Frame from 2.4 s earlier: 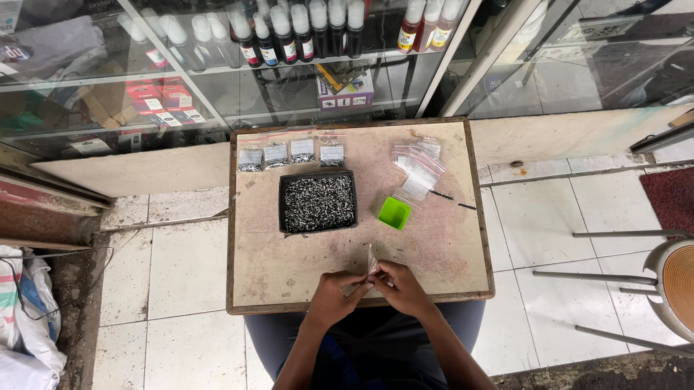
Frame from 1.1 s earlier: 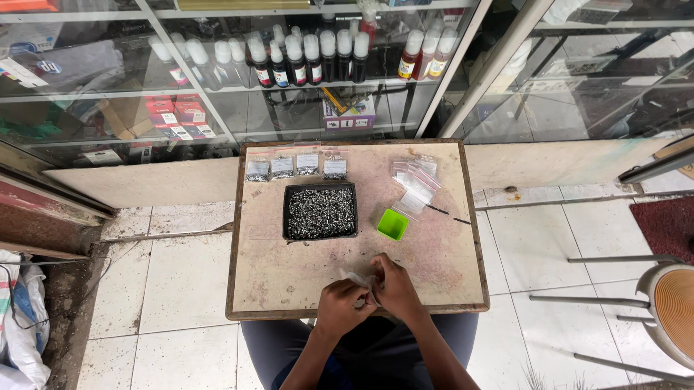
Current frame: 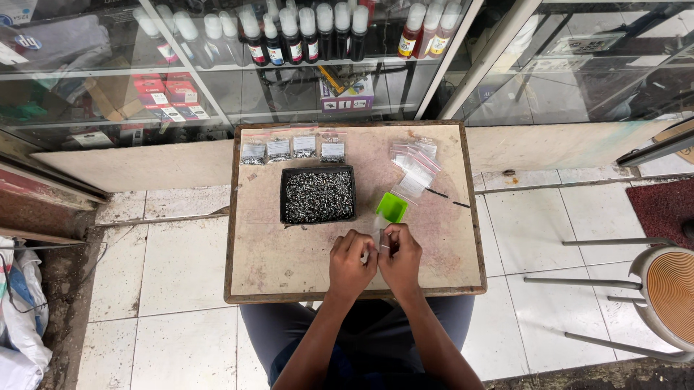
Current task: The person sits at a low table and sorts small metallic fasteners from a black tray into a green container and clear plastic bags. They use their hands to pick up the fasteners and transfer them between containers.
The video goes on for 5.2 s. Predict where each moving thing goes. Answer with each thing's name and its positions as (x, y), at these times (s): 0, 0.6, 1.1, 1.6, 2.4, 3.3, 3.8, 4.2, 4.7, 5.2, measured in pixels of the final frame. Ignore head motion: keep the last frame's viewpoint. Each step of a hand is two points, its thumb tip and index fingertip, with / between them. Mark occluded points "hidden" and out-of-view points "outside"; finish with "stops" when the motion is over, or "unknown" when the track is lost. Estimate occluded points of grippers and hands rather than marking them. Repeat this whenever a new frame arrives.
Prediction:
clear zip bag with white label: (380, 235) (379, 232) (387, 239) (376, 244) (385, 238) (374, 241) (366, 239) (370, 235) (362, 255) (330, 243)
left hand: (368, 245)/(371, 249) (367, 244)/(374, 240) (380, 259)/(362, 242) (364, 249)/(370, 214) (365, 248)/(359, 221) (341, 212)/(370, 212) (328, 212)/(356, 213) (374, 262)/(341, 205) (372, 253)/(373, 238) (350, 238)/(336, 230)
right hand: (388, 235)/(387, 235) (392, 232)/(395, 231) (390, 241)/(390, 228) (377, 247)/(381, 240) (382, 249)/(389, 234) (384, 237)/(381, 232) (372, 245)/(377, 253) (386, 243)/(386, 250) (372, 252)/(378, 258) (384, 224)/(393, 207)

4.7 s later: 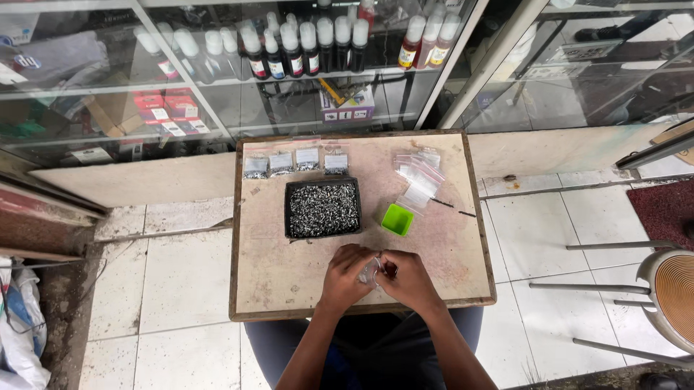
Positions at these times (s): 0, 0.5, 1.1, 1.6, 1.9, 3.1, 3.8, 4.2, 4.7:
clear zip bag with white label: (370, 271) (336, 258) (323, 255) (321, 255) (322, 256) (320, 254) (320, 255) (334, 255) (334, 254)
small green plastic container: (397, 219) (397, 219) (397, 219) (397, 219) (397, 219) (397, 219) (397, 219) (384, 221) (380, 221)
left hand: (380, 268)/(381, 253) (357, 253)/(343, 245) (343, 247)/(328, 244) (337, 243)/(323, 242) (336, 243)/(323, 244) (329, 242)/(321, 245) (330, 242)/(324, 247) (347, 245)/(336, 244) (340, 245)/(338, 246)
right hand: (380, 267)/(386, 274) (391, 238)/(400, 221) (315, 225)/(305, 203) (313, 228)/(309, 218) (310, 231)/(298, 223) (329, 177)/(324, 190) (331, 190)/(347, 205) (374, 204)/(390, 214) (373, 205)/(381, 216)

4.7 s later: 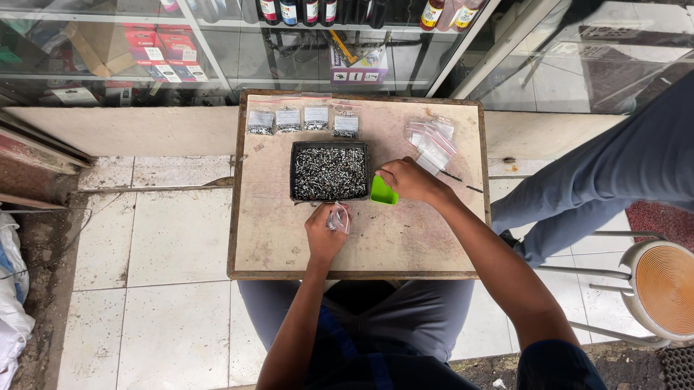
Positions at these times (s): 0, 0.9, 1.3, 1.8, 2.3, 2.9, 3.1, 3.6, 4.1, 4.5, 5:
clear zip bag with white label: (338, 219) (339, 217) (340, 217) (340, 218) (342, 218) (344, 222) (344, 202) (364, 226) (376, 235) stops
handful of small metal fasteners: hidden (392, 171) (391, 174) (394, 176) (396, 173) (392, 177) (395, 173) (401, 175) (406, 178) (402, 179) hidden
left hand: (345, 210)/(343, 211) (342, 211)/(343, 212) (341, 210)/(342, 212) (341, 210)/(342, 213) (360, 214)/(341, 204) (357, 216)/(341, 209) (362, 199)/(341, 187) (366, 251)/(368, 208) (376, 211)/(380, 213) (372, 213)/(376, 212) (371, 212)/(374, 215)
right hand: (381, 171)/(388, 184) (384, 171)/(379, 167) (378, 179)/(380, 175) (376, 184)/(386, 175) (376, 180)/(394, 174) (372, 184)/(392, 177) (377, 176)/(397, 176) (382, 174)/(399, 177) (390, 179)/(404, 184) (385, 178)/(395, 186) (383, 185)/(388, 194)

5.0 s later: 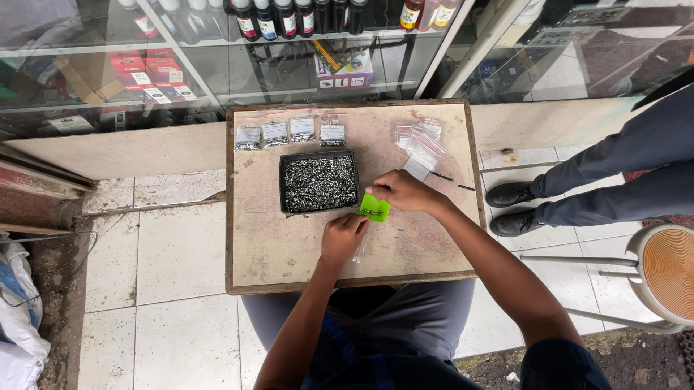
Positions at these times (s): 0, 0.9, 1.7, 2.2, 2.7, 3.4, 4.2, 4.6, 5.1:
small green plastic container: (375, 207) (371, 200) (374, 198) (373, 196) (375, 195) (380, 203) (392, 193) (390, 194) (378, 193)
handful of small metal fasteners: hidden hidden hidden (404, 185) (412, 192) (404, 210) (381, 209) hidden hidden
left hand: (363, 218)/(365, 221) (365, 218)/(366, 219) (374, 216)/(373, 213) (389, 242)/(391, 235) (382, 211)/(380, 210) (372, 216)/(379, 216) (379, 191)/(369, 202) (374, 200)/(382, 189) (383, 216)/(377, 209)
right hand: (372, 191)/(379, 199) (378, 212)/(375, 211) (374, 204)/(368, 204) (386, 185)/(380, 183) (392, 192)/(389, 191) (401, 187)/(399, 201) (387, 189)/(383, 189) (388, 175)/(381, 176) (408, 182)/(410, 190)

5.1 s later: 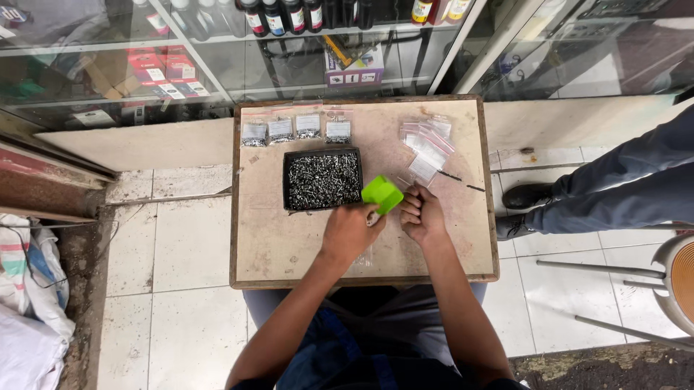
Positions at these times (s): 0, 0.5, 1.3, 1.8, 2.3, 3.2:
small green plastic container: (382, 195) (390, 213) (391, 217) stops
left hand: (387, 218)/(381, 211) (403, 235)/(382, 198) (395, 228)/(384, 200) stops
right hand: (415, 184)/(416, 192) (406, 182)/(406, 199) (387, 195)/(392, 207) (386, 192)/(388, 205) (388, 196)/(391, 207) (389, 200)/(393, 208)

